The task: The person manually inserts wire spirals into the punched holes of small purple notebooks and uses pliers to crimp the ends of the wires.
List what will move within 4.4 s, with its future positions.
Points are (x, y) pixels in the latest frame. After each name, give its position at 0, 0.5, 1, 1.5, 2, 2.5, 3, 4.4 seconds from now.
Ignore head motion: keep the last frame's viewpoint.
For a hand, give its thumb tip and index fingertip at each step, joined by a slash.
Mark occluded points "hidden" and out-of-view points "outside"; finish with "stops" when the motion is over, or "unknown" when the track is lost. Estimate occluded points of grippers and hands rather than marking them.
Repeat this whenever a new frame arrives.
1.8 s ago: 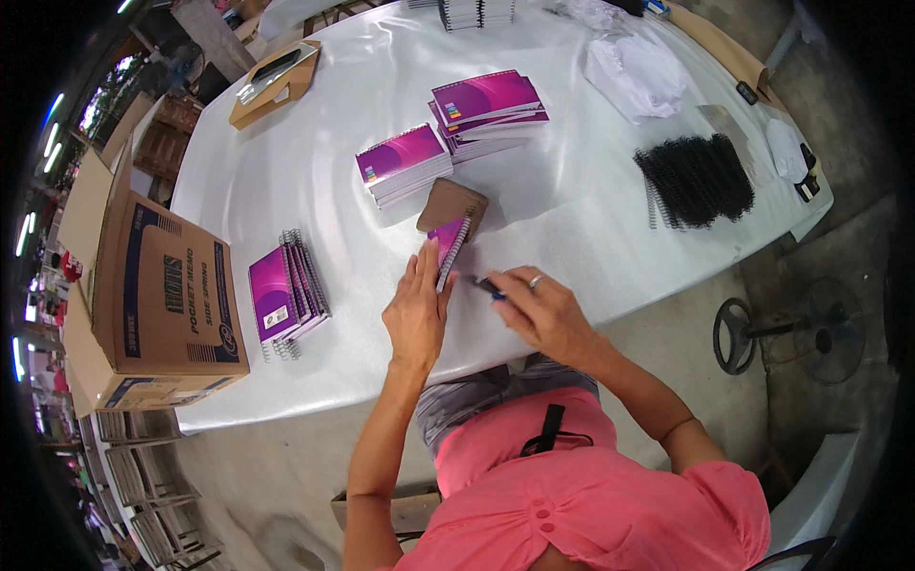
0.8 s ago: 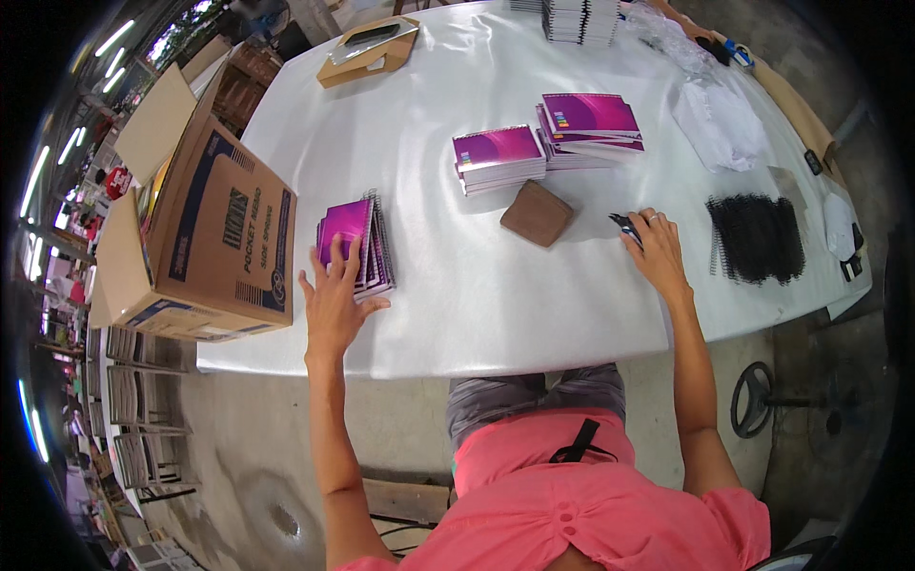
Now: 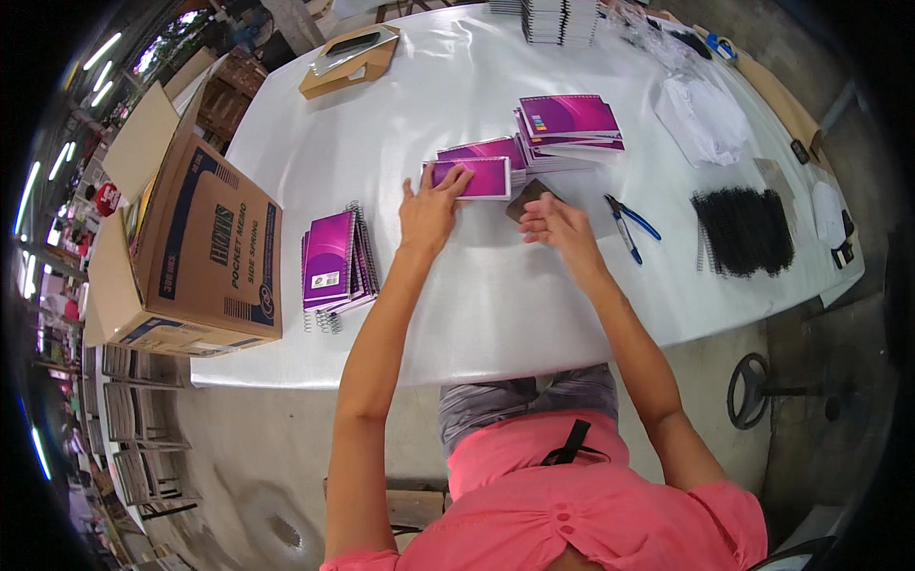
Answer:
purple spiral notebook: (473, 178) (482, 199) (487, 286) (486, 292) (501, 280) (505, 295) (531, 309) (520, 304)
left hand: (459, 202)/(469, 169) (472, 217)/(478, 183) (357, 276)/(340, 221) (294, 270)/(319, 249) (386, 270)/(347, 188) (519, 295)/(460, 218) (532, 312)/(536, 276) (523, 301)/(522, 262)
right hand: (540, 198)/(526, 210) (528, 189)/(498, 215) (506, 275)/(502, 270) (506, 281)/(501, 274) (523, 282)/(517, 270) (516, 304)/(514, 287) (697, 207)/(701, 202) (665, 197)/(669, 185)

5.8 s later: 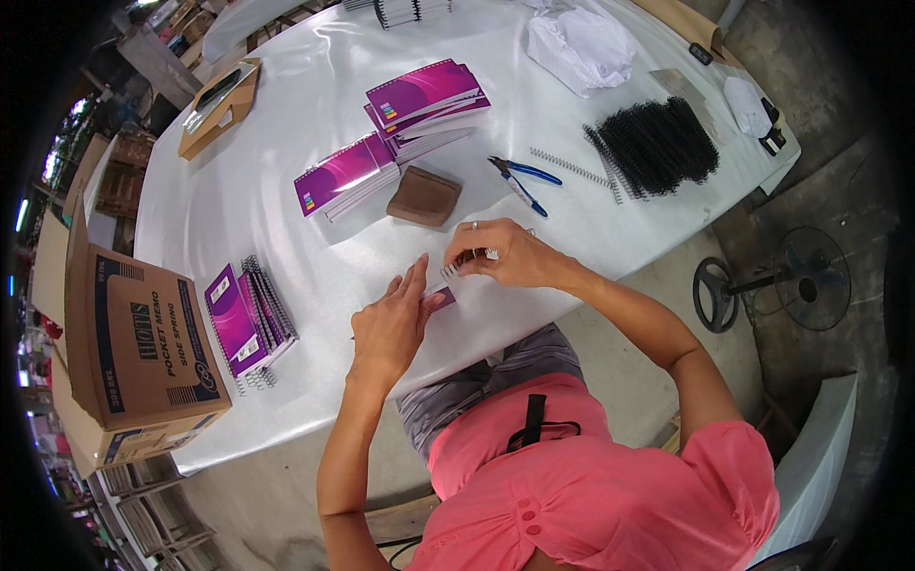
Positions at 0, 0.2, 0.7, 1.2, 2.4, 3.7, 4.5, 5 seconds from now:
purple spiral notebook: (432, 303) (432, 303) (431, 302) (432, 299) (426, 302) (420, 302) (420, 315) (432, 327)
brown block: (425, 197) (425, 197) (425, 197) (425, 197) (425, 197) (425, 197) (425, 197) (451, 229)
black wire spiral: (473, 258) (473, 264) (476, 266) (492, 266) (484, 279) (478, 271) (470, 290) (501, 293)
left hand: (440, 297)/(425, 252) (442, 299)/(427, 255) (442, 301)/(429, 258) (440, 301)/(423, 257) (439, 308)/(421, 264) (432, 306)/(417, 267) (425, 315)/(415, 273) (440, 328)/(406, 257)
right hand: (462, 275)/(449, 264) (459, 282)/(445, 271) (468, 290)/(451, 280) (458, 290)/(456, 271) (445, 299)/(442, 282) (440, 299)/(433, 284) (451, 295)/(439, 282) (471, 253)/(439, 233)

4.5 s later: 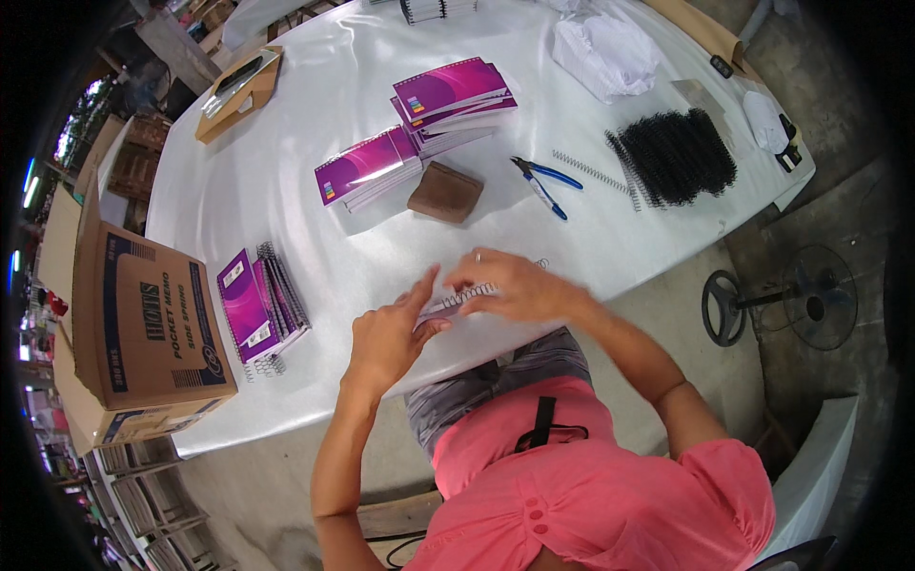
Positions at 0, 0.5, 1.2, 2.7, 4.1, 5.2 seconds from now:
purple spiral notebook: (436, 310) (447, 322) (445, 315) (444, 311) (433, 303) (434, 290)
brown block: (446, 193) (470, 226) (465, 281) (459, 220) (466, 263) (446, 246)
black wire spiral: (488, 287) (519, 292) (524, 301) (483, 300) (506, 268) (495, 259)
left hand: (441, 310)/(433, 267) (455, 323)/(426, 251) (462, 324)/(425, 243) (451, 318)/(442, 285) (443, 306)/(416, 251) (438, 302)/(425, 272)
right hand: (468, 291)/(457, 277) (490, 250)/(458, 229) (491, 300)/(455, 285) (468, 306)/(461, 285) (474, 274)/(440, 263) (449, 289)/(450, 271)

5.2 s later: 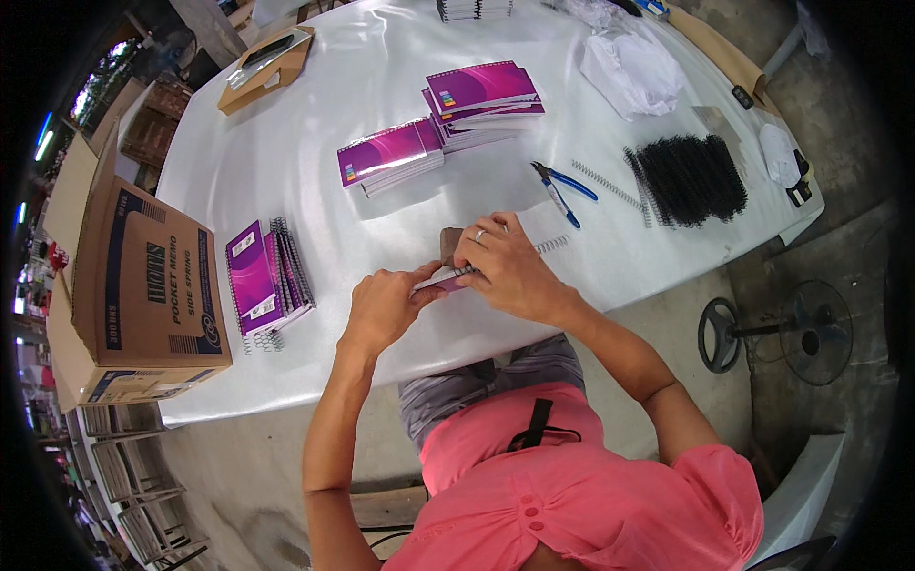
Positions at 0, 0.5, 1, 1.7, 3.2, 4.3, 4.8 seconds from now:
brown block: (457, 244) (457, 244) (457, 244) (457, 244) (451, 251) (432, 249) (433, 259)
black wire spiral: (508, 258) (505, 255) (501, 263) (499, 267) (490, 260) (468, 266) (477, 268)
left hand: (446, 294)/(437, 264) (444, 296)/(433, 268) (435, 272)/(436, 234) (439, 297)/(449, 266) (437, 292)/(410, 230) (435, 285)/(359, 219) (437, 286)/(378, 225)
right hand: (459, 283)/(462, 264) (461, 278)/(465, 267) (457, 276)/(460, 264) (457, 281)/(456, 266) (461, 263)/(446, 250) (451, 255)/(430, 248) (448, 252)/(433, 248)

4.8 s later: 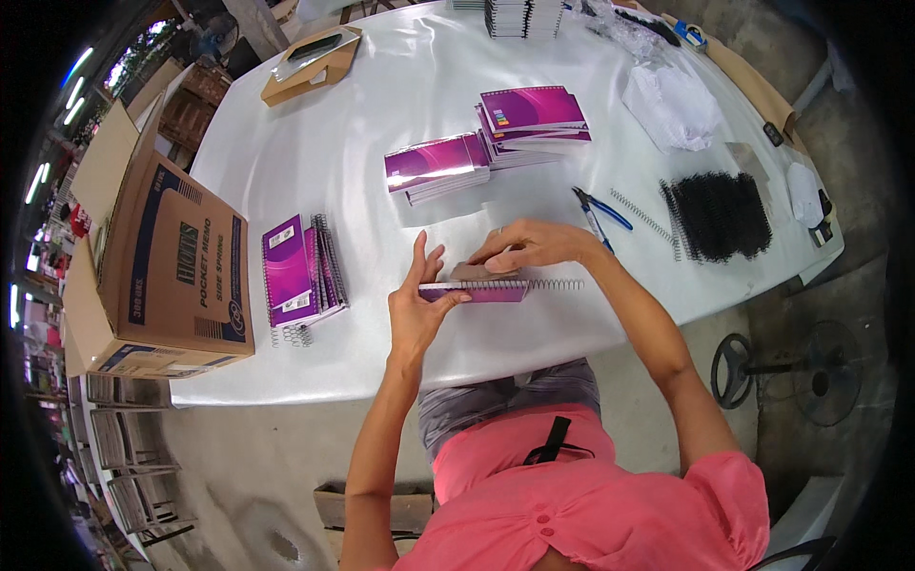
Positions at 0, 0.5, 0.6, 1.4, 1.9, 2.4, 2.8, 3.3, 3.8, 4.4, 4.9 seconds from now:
purple spiral notebook: (473, 293) (477, 295) (476, 292) (481, 300) (493, 283) (504, 317) (493, 308) (492, 301) (508, 286) stops
brown block: (482, 271) (474, 274) (474, 276) (467, 277) (468, 244) (506, 224) stops
black wire spiral: (516, 284) (510, 289) (509, 294) (500, 292) (504, 260) (516, 281) (522, 286) (527, 286) (520, 273) stops
left hand: (475, 297)/(423, 231) (476, 301)/(420, 232) (478, 301)/(421, 232) (471, 300)/(421, 235) (471, 298)/(429, 240) (467, 310)/(435, 246) (473, 304)/(470, 272) stops
right hand: (492, 266)/(475, 260) (492, 278)/(469, 266) (494, 277)/(469, 267) (480, 278)/(466, 270) (468, 256)/(465, 236) (477, 298)/(477, 279) (478, 304)/(479, 287) (476, 308)/(479, 294) (491, 398)/(485, 382) (499, 402)/(499, 390) (494, 410)/(495, 398)

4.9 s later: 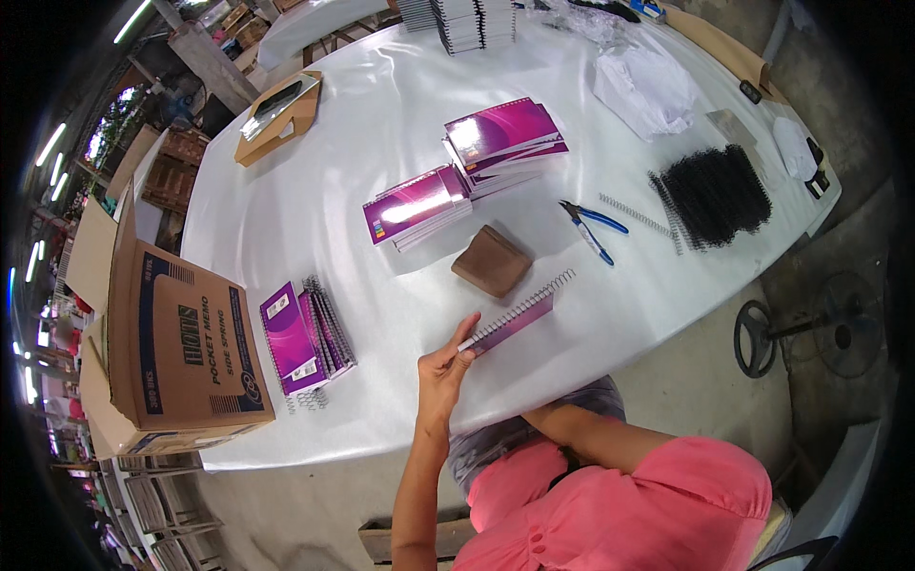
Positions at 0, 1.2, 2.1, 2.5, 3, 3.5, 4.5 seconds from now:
purple spiral notebook: (508, 323) (493, 332) (491, 335) (476, 252) (501, 280) (501, 282) (285, 327)
blue-handled pliers: (589, 226) (589, 226) (589, 226) (586, 220) (535, 335) (528, 330) (604, 228)
black wire spiral: (518, 310) (523, 314) (525, 319) (485, 251) (508, 277) (512, 277) (312, 324)
left hand: (477, 349)/(469, 318) (482, 342)/(474, 314) (486, 344)/(478, 312) (466, 305)/(458, 266) (497, 314)/(482, 275) (498, 314)/(480, 269) (343, 372)/(300, 324)
right hand: (520, 433)/(520, 420) (483, 340)/(481, 332) (483, 343)/(454, 315) (588, 227)/(587, 200) (541, 349)/(534, 315) (530, 350)/(523, 319) (599, 241)/(602, 217)

